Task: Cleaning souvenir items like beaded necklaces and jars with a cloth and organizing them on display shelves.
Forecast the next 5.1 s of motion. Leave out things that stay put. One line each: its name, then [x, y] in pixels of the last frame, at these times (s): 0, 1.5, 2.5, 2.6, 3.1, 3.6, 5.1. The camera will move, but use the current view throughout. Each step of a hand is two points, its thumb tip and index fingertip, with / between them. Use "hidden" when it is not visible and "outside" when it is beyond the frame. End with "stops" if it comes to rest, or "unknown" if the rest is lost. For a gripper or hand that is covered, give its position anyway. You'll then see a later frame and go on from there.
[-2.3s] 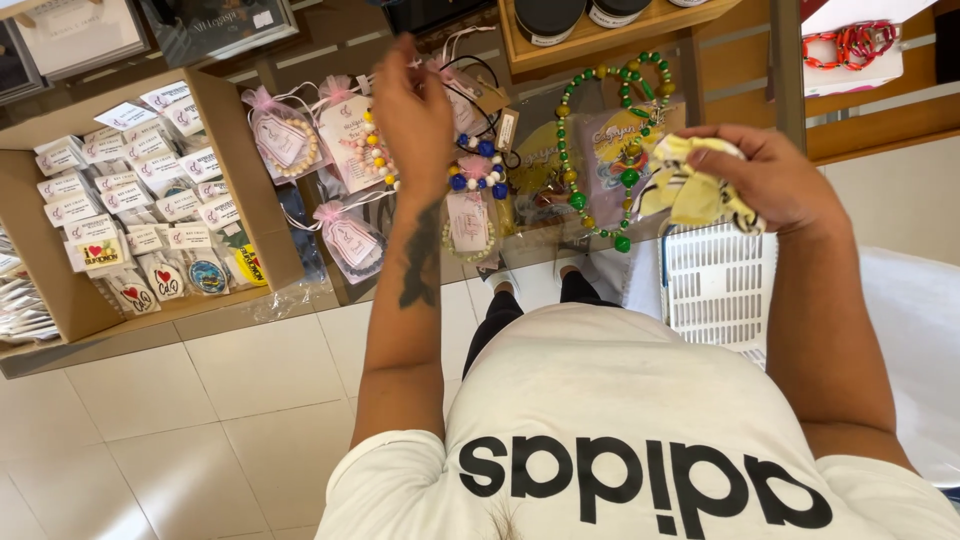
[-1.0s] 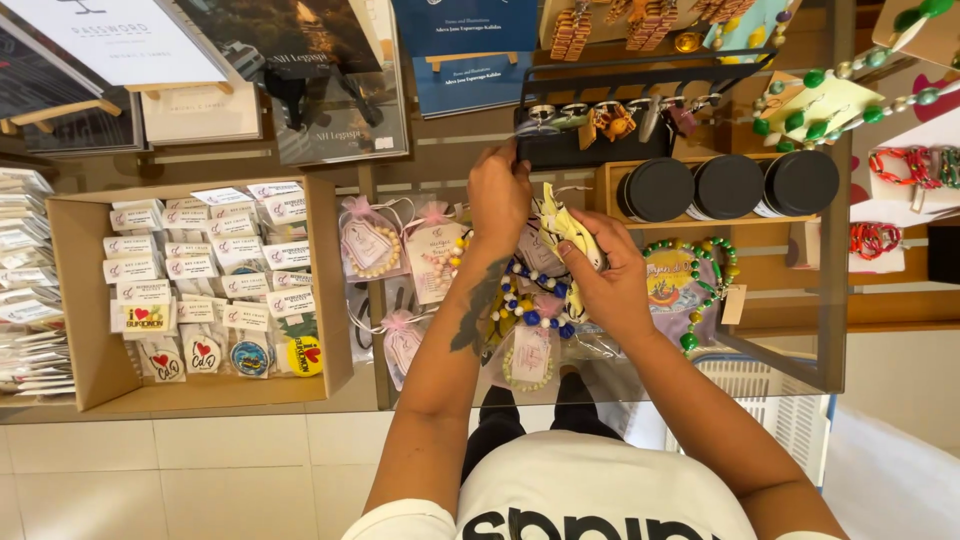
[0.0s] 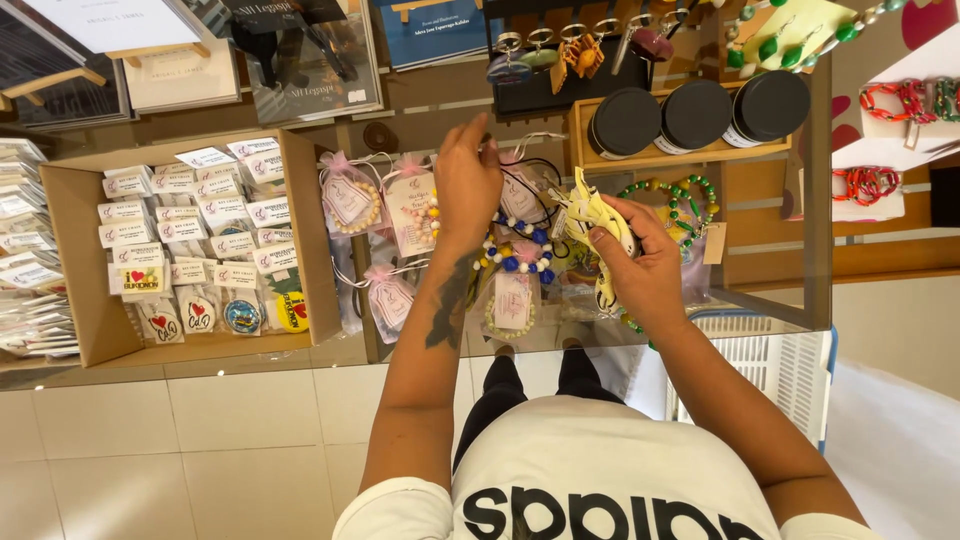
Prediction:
yellow patterned cloth: [595, 233] [549, 202] [491, 232] [560, 215] [687, 230] [688, 251] [676, 304]
green beaded necklace: [675, 225] [675, 225] [675, 225] [675, 225] [675, 225] [639, 260] [613, 245]
black keychain display rack: [573, 60] [489, 71] [493, 135] stops
left hand: [494, 146]/[487, 117] [418, 121]/[409, 108] [465, 232]/[490, 197] [522, 243]/[552, 209] [626, 310]/[643, 282] [575, 260]/[593, 217] [575, 293]/[593, 267]
right hand: [591, 231]/[600, 197] [549, 212]/[554, 176] [500, 279]/[488, 242] [580, 250]/[577, 212] [690, 276]/[679, 235] [693, 261]/[697, 216] [675, 300]/[662, 265]

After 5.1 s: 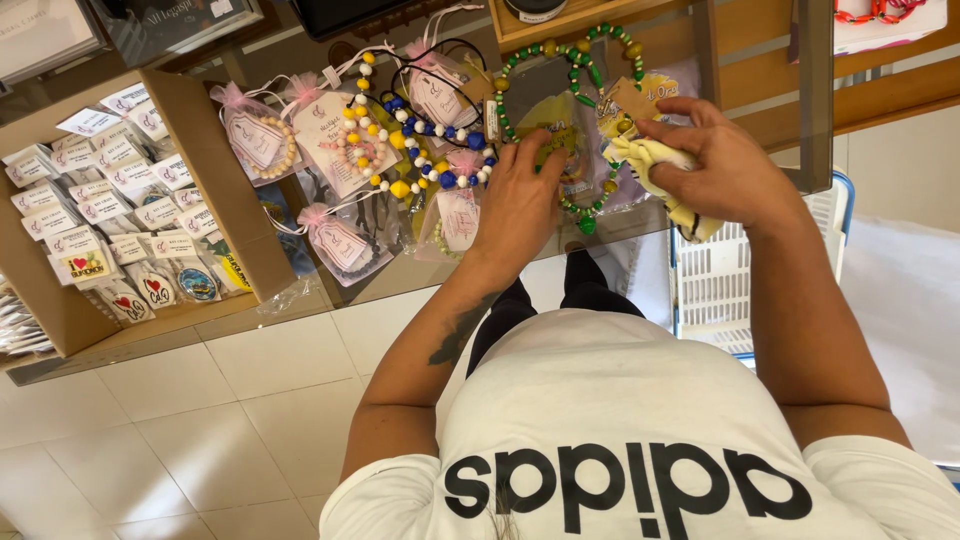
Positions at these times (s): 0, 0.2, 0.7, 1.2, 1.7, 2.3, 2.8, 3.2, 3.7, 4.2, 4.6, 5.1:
yellow patterned cloth: [663, 177] [646, 167] [668, 140] [644, 100] [656, 74] [709, 54] [701, 44] [708, 41] [709, 36] [701, 74] [642, 171] [643, 188]
wooden tray with black-lidded jars: [578, 12] [578, 12] [578, 12] [578, 12] outside outside outside outside outside [571, 16] stops
left hand: [548, 186]/[563, 152] [541, 190]/[561, 153] [532, 140]/[543, 87] [520, 78]/[513, 47] [514, 41]/[495, 9] [525, 68]/[498, 10] [527, 58]/[505, 3] [436, 15]/outside outside [523, 105]/[520, 85] [591, 214]/[591, 193] [575, 165]/[580, 133]
right hand: [661, 173]/[644, 134] [652, 178]/[639, 128] [676, 147]/[654, 89] [650, 96]/[642, 37] [666, 71]/[655, 11] [726, 43]/outside [720, 18]/outside [725, 22]/outside [728, 22]/outside [710, 66]/[729, 16] [640, 163]/[621, 114] [635, 194]/[633, 140]

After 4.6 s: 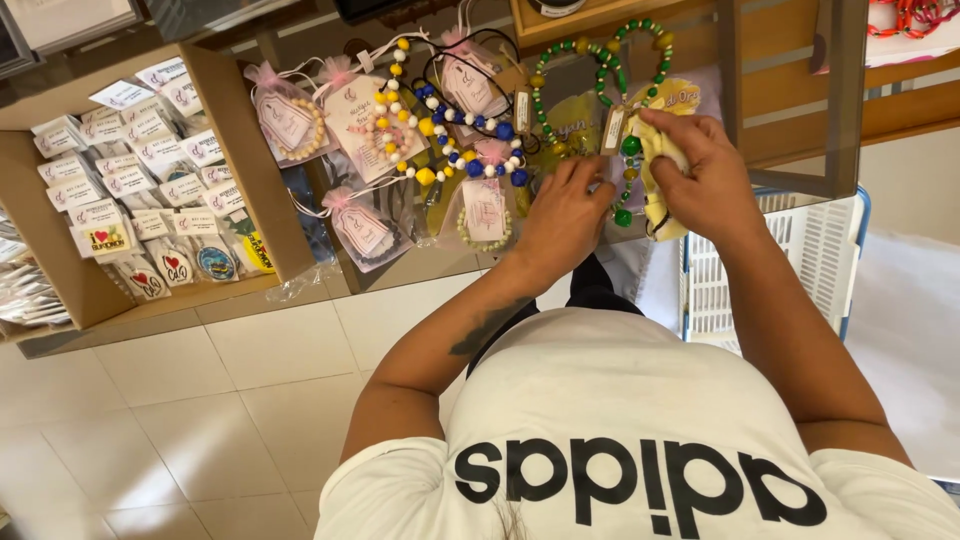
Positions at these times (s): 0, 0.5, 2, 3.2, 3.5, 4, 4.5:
yellow patterned cloth: [660, 172] [660, 189] [626, 181] [520, 194] [532, 299] [589, 298] [685, 229]
green beaded necklace: [600, 117] [606, 116] [622, 71] stops
blue and white beaded necklace: [471, 135] [471, 135] [452, 181] [306, 242] [411, 270] [557, 204] [788, 88]
left hand: [606, 214]/[607, 193] [593, 164]/[600, 132] [444, 135]/[440, 104] [448, 147]/[498, 156] [459, 112]/[515, 126] [582, 79]/[611, 34] outside
right hand: [658, 165]/[642, 115] [652, 195]/[652, 141] [629, 181]/[613, 128] [529, 206]/[483, 153] [551, 310]/[504, 281] [613, 314]/[568, 283] [698, 247]/[667, 206]

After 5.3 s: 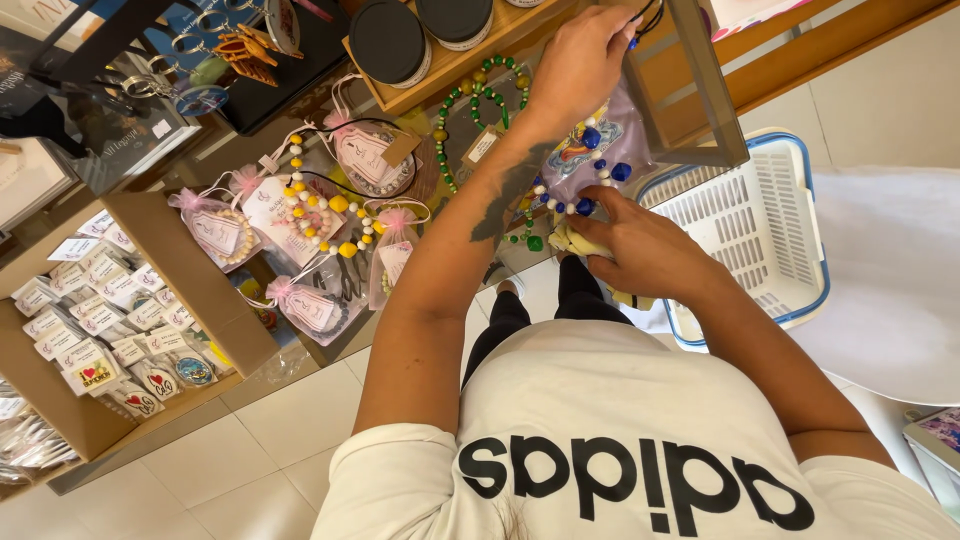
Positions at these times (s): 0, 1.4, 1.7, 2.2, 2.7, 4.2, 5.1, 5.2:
yellow patterned cloth: [585, 245] [635, 133] [592, 206] [633, 202] [684, 144] [639, 239] [494, 284] [470, 292]
blue and white beaded necklace: [588, 158] [592, 149] [576, 113] [599, 126] [604, 137] [565, 183] [433, 336] [433, 336]
left hand: [627, 32]/[644, 0] [544, 104]/[548, 86] [529, 91]/[536, 57] [580, 125]/[572, 108] [554, 104]/[556, 62] [565, 239]/[583, 221] [460, 282]/[456, 265] [431, 287]/[428, 271]
right hand: [600, 262]/[574, 224] [640, 149]/[633, 77] [597, 224]/[574, 166] [629, 207]/[593, 160] [684, 148]/[659, 87] [635, 245]/[612, 203] [484, 294]/[461, 253] [462, 300]/[438, 259]

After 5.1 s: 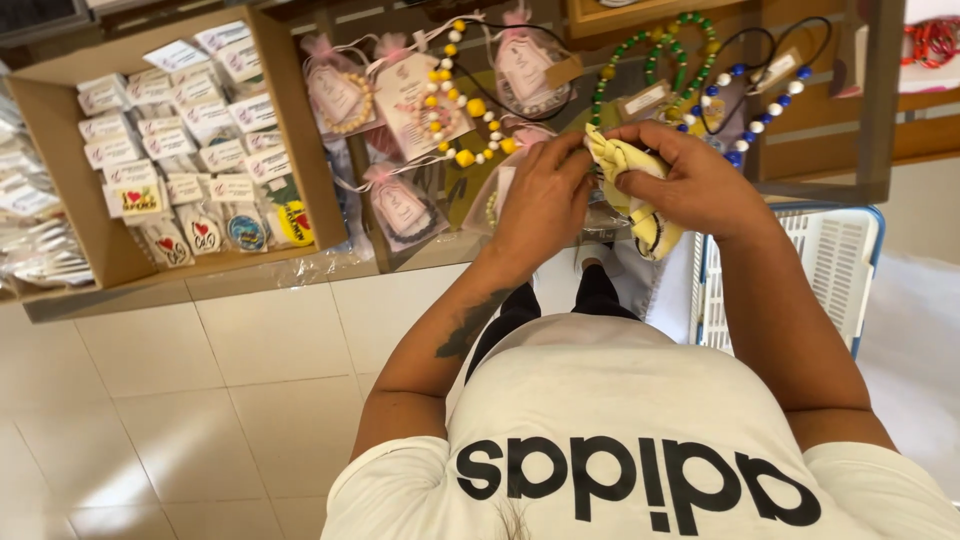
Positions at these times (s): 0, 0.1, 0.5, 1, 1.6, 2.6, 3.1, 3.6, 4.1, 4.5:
yellow patterned cloth: [636, 183] [609, 185] [700, 182] [770, 177] [753, 160] [497, 159] [508, 146] [586, 121] [599, 112] [604, 150]
blue and white beaded necklace: [753, 108] [753, 108] [753, 108] [796, 85] [803, 71] [689, 283] stops
yellow and white beaded necklace: [462, 102] [462, 102] [462, 102] [462, 102] [462, 102] [453, 88] [452, 96] [461, 48] [456, 34] [588, 8]
left hand: [589, 180]/[594, 161] [561, 176]/[566, 157] [595, 184]/[612, 153] [685, 161]/[694, 144] [678, 173]/[702, 139] [431, 119]/[420, 89] [404, 67]/[456, 74] [421, 38]/[450, 0] [429, 18]/outside [508, 50]/outside
right hand: [622, 191]/[609, 146] [599, 191]/[584, 145] [716, 160]/[668, 107] [780, 164]/[759, 132] [752, 155]/[722, 115] [477, 153]/[468, 135] [506, 148]/[454, 107] [591, 130]/[554, 74] [591, 98]/[559, 7] [560, 118]/[544, 85]

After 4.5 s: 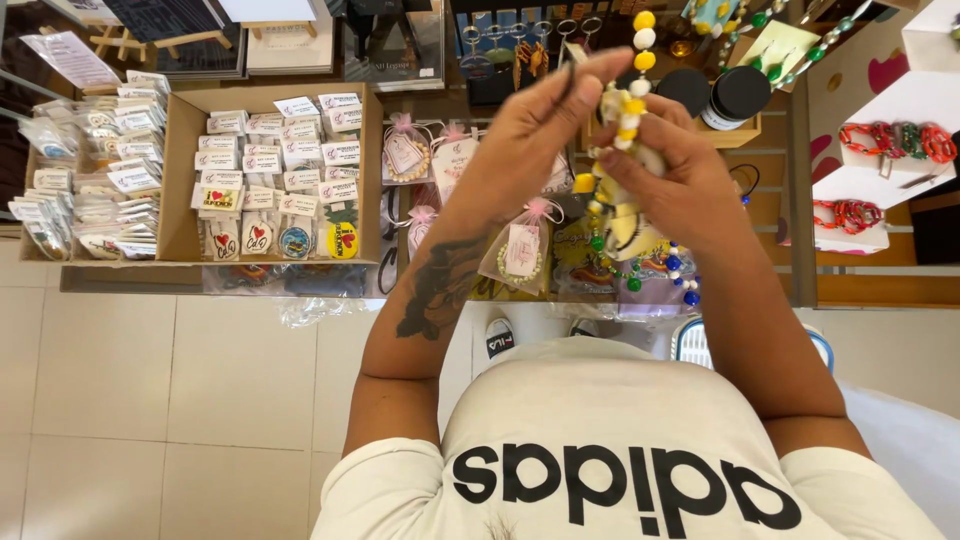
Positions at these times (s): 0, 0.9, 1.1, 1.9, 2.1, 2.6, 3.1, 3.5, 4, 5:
yellow patterned cloth: [630, 187] [655, 200] [632, 210] [639, 225] [640, 206] [635, 152] [652, 133] [660, 118] [704, 129] [643, 267]
yellow and white beaded necklace: [630, 105] [566, 193] [552, 213] [562, 210] [560, 203] [589, 188] [602, 197] [608, 188] [591, 136] hidden
left hand: [591, 95]/[620, 55] [680, 82]/[691, 60] [688, 94]/[680, 85] [659, 112]/[673, 93] [619, 90]/[627, 50] [617, 228]/[589, 145] [608, 206]/[634, 183] [617, 209]/[634, 168] [581, 158]/[585, 119] [663, 177]/[677, 153]
right hand: [605, 160]/[597, 139] [614, 155]/[621, 93] [631, 137]/[625, 143] [606, 162]/[608, 175] [607, 146]/[603, 142] [617, 86]/[596, 97] [650, 46]/[626, 49] [688, 25]/[673, 42] [722, 26]/[705, 39] [621, 195]/[607, 180]

